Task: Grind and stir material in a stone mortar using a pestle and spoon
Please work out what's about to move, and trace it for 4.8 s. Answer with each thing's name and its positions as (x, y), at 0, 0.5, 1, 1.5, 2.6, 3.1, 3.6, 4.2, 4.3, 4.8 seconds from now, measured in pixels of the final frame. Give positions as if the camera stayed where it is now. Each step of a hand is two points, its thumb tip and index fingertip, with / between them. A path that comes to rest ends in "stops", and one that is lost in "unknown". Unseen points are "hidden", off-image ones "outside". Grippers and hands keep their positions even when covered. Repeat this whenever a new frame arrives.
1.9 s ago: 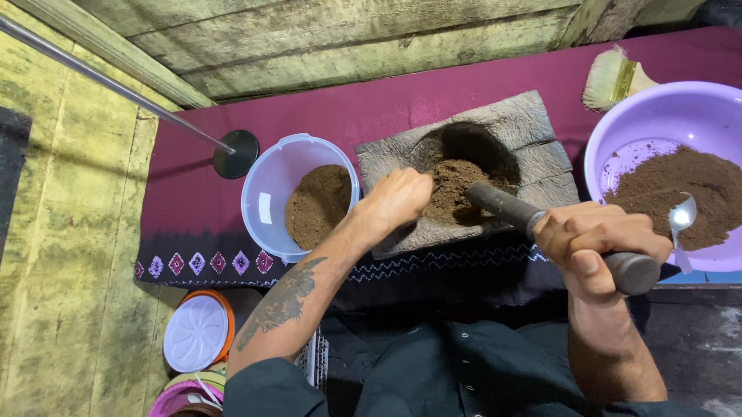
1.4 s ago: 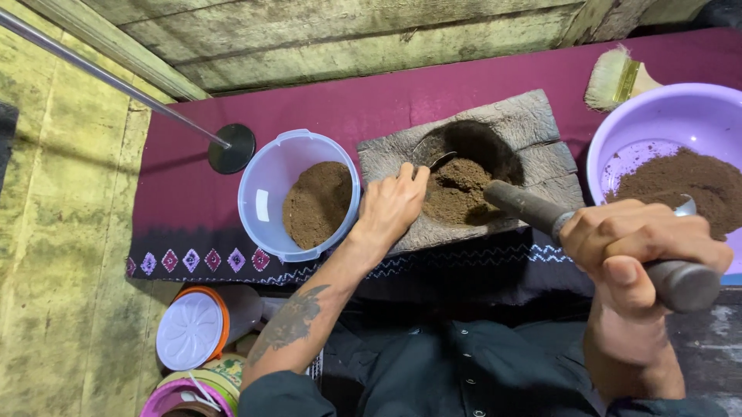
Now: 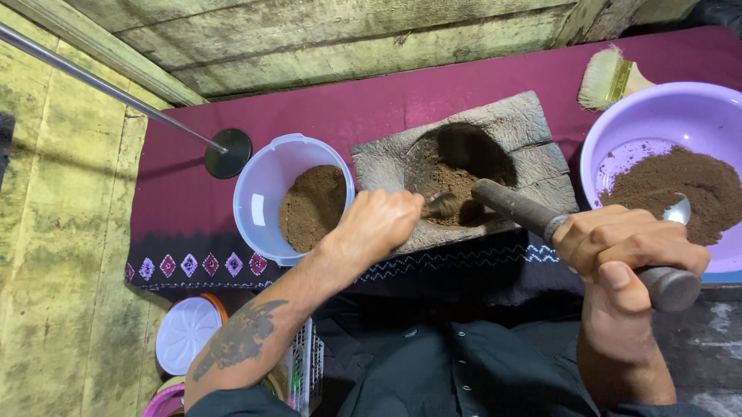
long dark gray pestle: (552, 226) (535, 220) (538, 221) (537, 217) (506, 223) (468, 224) (491, 215) (472, 222) (475, 221) (524, 230)
small metal spoon: (430, 204) (433, 200) (436, 197) (439, 193) (424, 167) (422, 164) (423, 167) (421, 167) (422, 167) (446, 175)
left hand: (400, 208)/(402, 212) (437, 201)/(424, 211) (414, 170)/(411, 191) (427, 189)/(413, 195) (407, 184)/(411, 179) (406, 185)/(410, 178) (405, 188)/(409, 184) (405, 185)/(408, 177) (400, 184)/(406, 177) (421, 183)/(421, 194)
right hand: (599, 264)/(612, 283) (571, 250)/(582, 269) (577, 254)/(588, 275) (581, 247)/(593, 268) (547, 227)/(569, 243) (484, 228)/(494, 252) (509, 221)/(516, 237) (473, 229)/(492, 253) (473, 229)/(488, 254) (556, 256)/(580, 277)

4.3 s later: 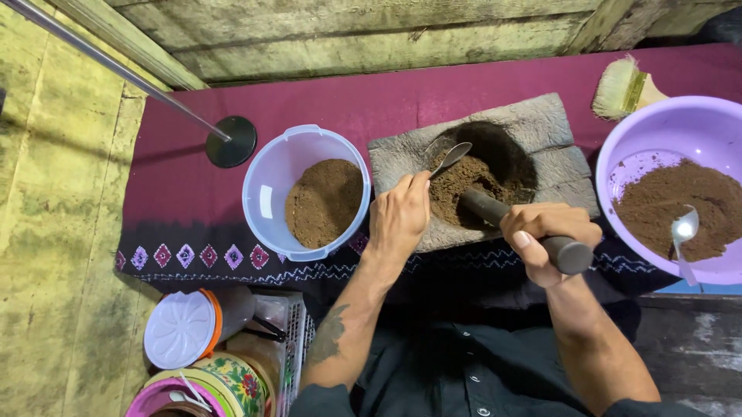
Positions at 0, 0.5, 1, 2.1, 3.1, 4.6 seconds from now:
long dark gray pestle: (510, 220) (575, 231) (518, 217) (530, 230) (596, 249) (524, 217)
small metal spoon: (443, 163) (464, 173) (437, 174) (435, 174) hidden (442, 169)
left hand: (420, 180)/(424, 173) (438, 180)/(437, 192) (419, 188)/(422, 185) (417, 188)/(421, 185) (446, 163)/(444, 175) (426, 181)/(422, 187)
right hand: (510, 228)/(520, 254) (613, 259)/(631, 281) (528, 218)/(543, 241) (572, 239)/(574, 253) (649, 316)/(643, 321) (544, 222)/(553, 240)

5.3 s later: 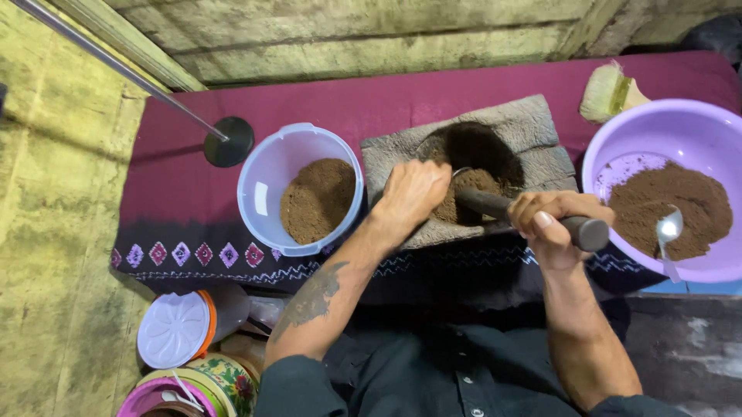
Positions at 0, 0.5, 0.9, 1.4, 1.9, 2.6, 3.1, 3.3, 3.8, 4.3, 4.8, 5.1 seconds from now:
long dark gray pestle: (515, 211) (585, 230) (601, 241) (598, 240) (548, 211) (499, 227) (516, 221) (503, 208) (583, 231) (607, 248) (594, 244) (593, 245)
small metal spoon: (456, 173) (459, 186) (423, 178) (452, 198) (433, 170) (432, 172) (431, 176) (435, 174) (430, 174) (442, 165) (439, 198) (440, 194)
left hand: (427, 170)/(430, 184) (432, 185)/(433, 196) (405, 180)/(402, 191) (437, 190)/(423, 207) (420, 178)/(414, 186) (421, 179)/(414, 188) (419, 179)/(415, 188) (419, 180)/(415, 188) (416, 180)/(413, 188) (423, 169)/(420, 177) (417, 188)/(413, 197) (423, 178)/(422, 203)
right hand: (537, 219)/(544, 235) (661, 276)/(655, 283) (714, 319)/(674, 304) (688, 294)/(670, 299) (596, 218)/(611, 237) (531, 240)/(544, 258) (536, 222)/(560, 247) (514, 206)/(545, 237) (659, 274)/(658, 284) (699, 310)/(678, 313) (676, 305)/(660, 305) (673, 308)/(658, 308)

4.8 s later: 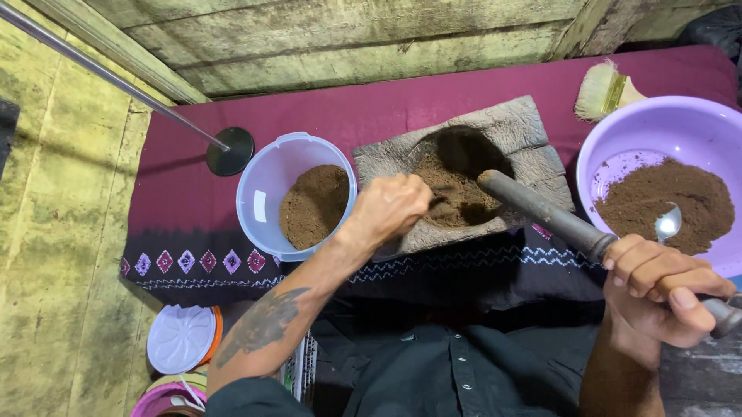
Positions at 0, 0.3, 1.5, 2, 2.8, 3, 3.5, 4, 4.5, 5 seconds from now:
long dark gray pestle: (589, 240) (588, 240) (578, 227) (496, 206) (482, 216) (489, 223) (497, 221) (583, 231) (590, 233) (583, 228)
small metal spoon: (436, 198) (437, 194) (440, 182) (427, 175) (428, 175) (428, 174) (423, 167) (470, 175) (452, 186) (435, 197)
left hand: (414, 189)/(411, 198) (420, 179)/(420, 204) (415, 184)/(416, 199) (418, 183)/(409, 191) (415, 182)/(409, 190) (417, 181)/(411, 189) (408, 179)/(404, 187) (457, 176)/(443, 187) (422, 173)/(415, 189) (422, 195)/(416, 207)
right hand: (672, 299)/(657, 299) (669, 302)/(654, 303) (644, 267)/(637, 281) (510, 210)/(522, 232) (497, 217)/(511, 237) (511, 235)/(529, 250) (526, 239)/(535, 256) (660, 287)/(652, 290) (664, 282)/(653, 287) (654, 276)/(642, 284)

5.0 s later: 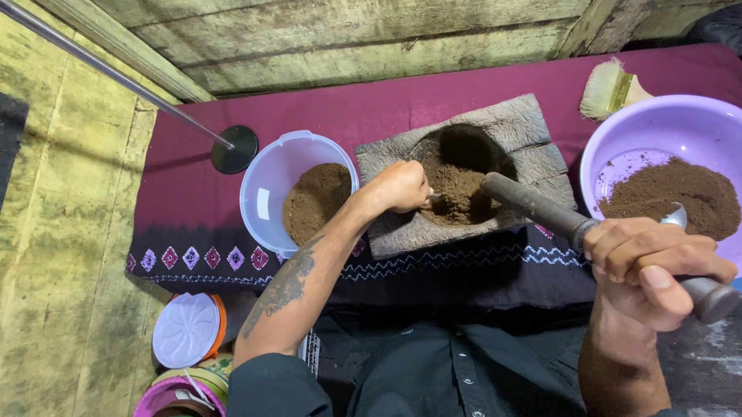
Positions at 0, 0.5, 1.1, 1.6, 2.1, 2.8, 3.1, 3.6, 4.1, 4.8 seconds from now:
long dark gray pestle: (577, 228) (574, 228) (560, 212) (507, 204) (480, 209) (468, 221) (531, 223) (596, 236) (581, 228) (569, 224)
small metal spoon: (434, 196) (443, 192) (431, 179) (431, 171) (430, 168) (433, 171) (420, 166) hidden hidden hidden
left hand: (421, 193)/(415, 205) (418, 203)/(424, 206) (416, 184)/(412, 193) (418, 181)/(412, 188) (416, 180)/(412, 186) (417, 181)/(413, 187) (411, 179)/(405, 185) (445, 173)/(431, 182) (438, 213)/(431, 225) (402, 174)/(402, 195)
right hand: (646, 276)/(635, 284) (648, 274)/(638, 283) (603, 232)/(617, 251) (529, 208)/(542, 224) (490, 211)/(508, 229) (474, 232)/(485, 250) (577, 250)/(584, 261) (679, 287)/(667, 293) (651, 272)/(643, 280) (633, 264)/(627, 274)

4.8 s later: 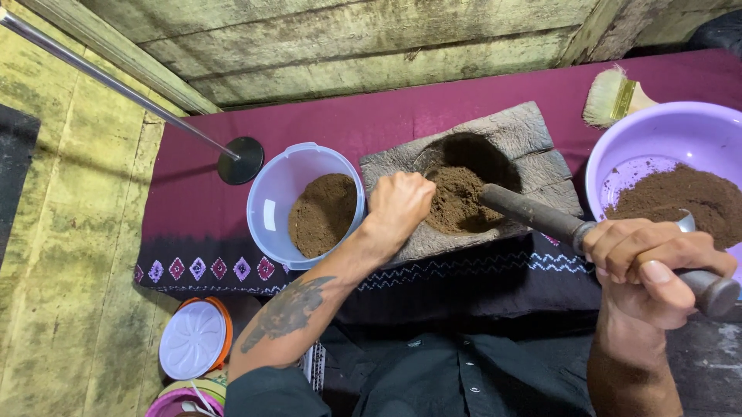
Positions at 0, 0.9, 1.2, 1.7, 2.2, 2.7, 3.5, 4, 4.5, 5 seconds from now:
long dark gray pestle: (577, 234) (570, 228) (554, 216) (512, 214) (487, 228) (473, 237) (575, 252) (589, 253) (567, 250) (566, 243)
small metal spoon: hidden (458, 186) (432, 177) (434, 175) (438, 179) (436, 177) (466, 173) (430, 168) (447, 190) (453, 205)
left hand: (408, 183)/(408, 205) (432, 188)/(429, 205) (423, 184)/(413, 197) (421, 184)/(415, 194) (421, 184)/(417, 195) (421, 184)/(416, 195) (446, 172)/(445, 171) (412, 175)/(410, 181) (432, 188)/(429, 199) (429, 207)/(428, 216)
right hand: (645, 275)/(638, 284) (637, 264)/(632, 275) (590, 230)/(607, 255) (533, 211)/(539, 230) (494, 234)/(511, 252) (491, 252)/(512, 268) (643, 319)/(639, 325) (649, 312)/(651, 325) (614, 300)/(621, 316) (612, 283)/(622, 300)

